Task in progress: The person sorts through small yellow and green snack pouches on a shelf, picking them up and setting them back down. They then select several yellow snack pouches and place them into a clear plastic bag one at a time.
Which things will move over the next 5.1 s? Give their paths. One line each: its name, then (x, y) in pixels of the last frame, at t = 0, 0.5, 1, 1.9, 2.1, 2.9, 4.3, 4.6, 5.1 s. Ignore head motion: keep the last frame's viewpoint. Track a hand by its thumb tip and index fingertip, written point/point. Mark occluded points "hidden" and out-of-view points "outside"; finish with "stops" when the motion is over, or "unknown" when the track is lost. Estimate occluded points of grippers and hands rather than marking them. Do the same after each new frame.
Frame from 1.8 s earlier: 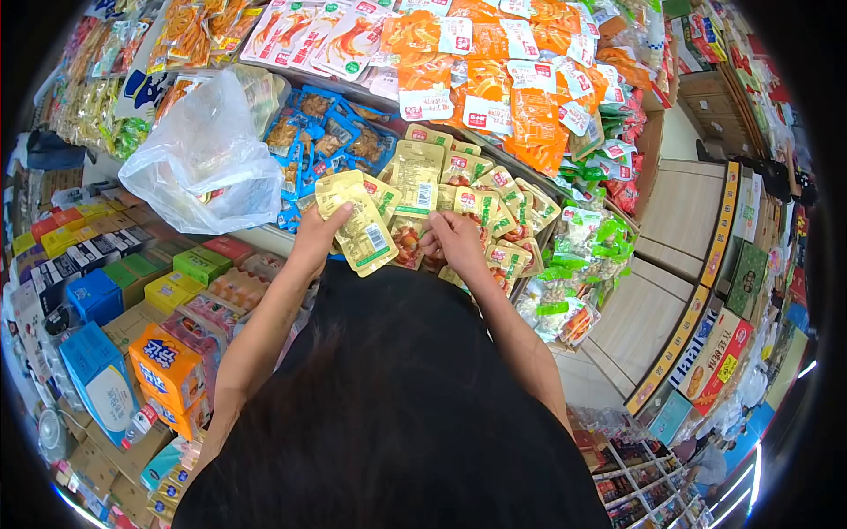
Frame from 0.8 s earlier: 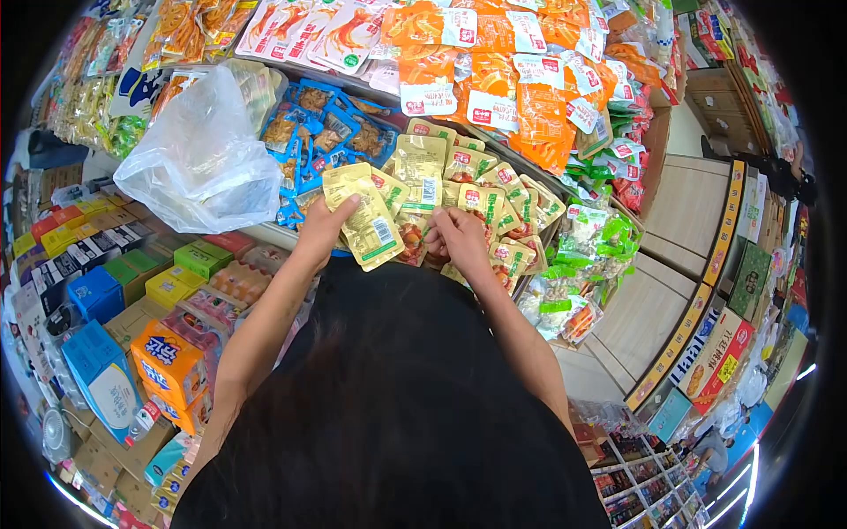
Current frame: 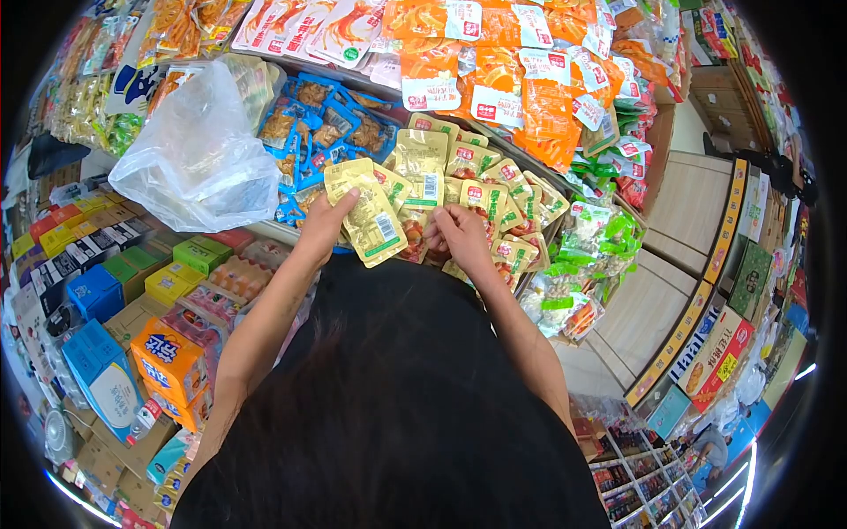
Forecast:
gold snack pouch with barcode: (365, 213) (366, 212) (366, 212) (366, 215) (367, 215) (372, 206) (383, 241) (390, 253) (412, 243)
yellow-green snack pouch with red picture: (393, 188) (393, 186) (393, 187) (392, 189) (394, 189) (398, 184) (418, 219) (420, 232) (456, 226)
left hand: (357, 192)/(359, 186) (357, 190)/(360, 184) (358, 191)/(359, 185) (356, 194)/(361, 189) (360, 196)/(360, 188) (363, 182)/(366, 182) (374, 223)/(377, 206) (383, 239)/(388, 225) (410, 228)/(415, 219)

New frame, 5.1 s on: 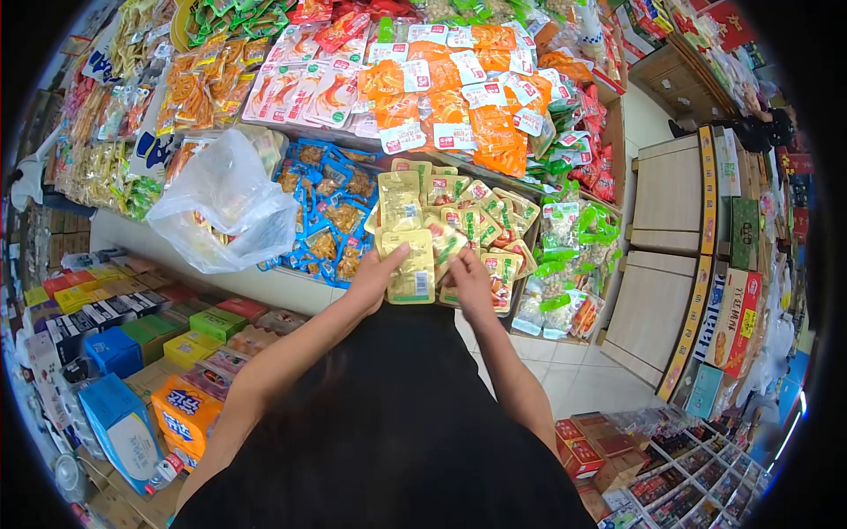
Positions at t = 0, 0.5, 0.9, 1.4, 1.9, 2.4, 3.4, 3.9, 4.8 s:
gold snack pouch with barcode: (409, 266) (378, 257) (414, 264) (467, 231) (472, 223) (472, 223) hidden hidden hidden
yellow-green snack pouch with red picture: (445, 246) (434, 211) stops
gold snack pouch with barcode: hidden hidden hidden hidden (481, 273) (503, 249) hidden hidden hidden
left hand: (404, 248)/(408, 243) (373, 235)/(381, 232) (398, 246)/(405, 246) unknown
right hand: (448, 257)/(443, 261) (439, 225)/(450, 214) (429, 259)/(428, 265) (486, 238)/(493, 233) (501, 263)/(496, 266) (527, 246)/(530, 238) unknown

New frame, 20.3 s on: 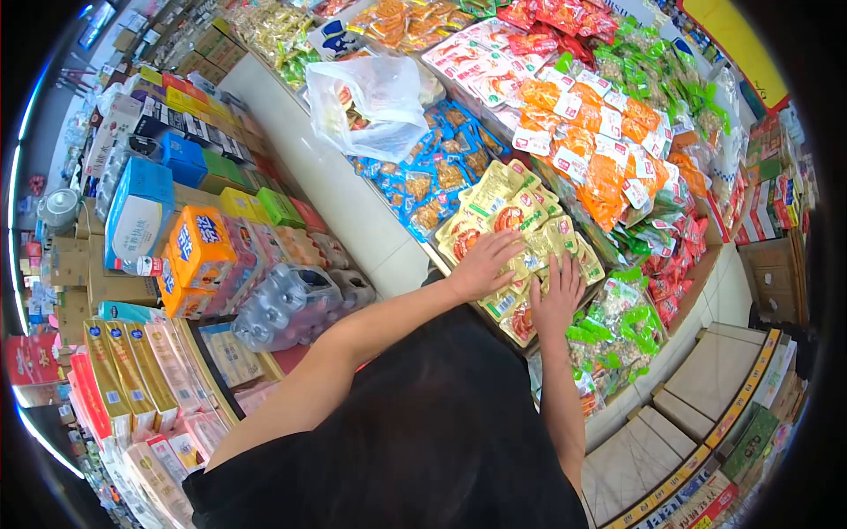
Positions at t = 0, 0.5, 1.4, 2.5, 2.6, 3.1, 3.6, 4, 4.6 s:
clear plastic bag: (367, 106) (367, 106) (382, 109) (388, 116) (382, 113) (364, 107) (355, 105) (374, 114) (374, 114)
bunch of gold snack pouches: hidden hidden hidden hidden hidden (324, 103) (302, 65) (290, 39) (510, 257)
left hand: (512, 272)/(523, 245) (433, 201)/(435, 186) (371, 119)/(384, 106) (393, 106)/(404, 82) (384, 107)/(397, 82) (335, 95)/(353, 77) (295, 59)/(319, 38) (266, 31)/(283, 14) (498, 220)/(513, 210)
right hand: (537, 279)/(555, 254) (537, 278)/(554, 254) (533, 279)/(548, 254) (505, 302)/(519, 291) (505, 304)/(519, 293) (499, 297)/(510, 280) (497, 293)/(508, 277) (523, 294)/(536, 279) (559, 293)/(553, 269)

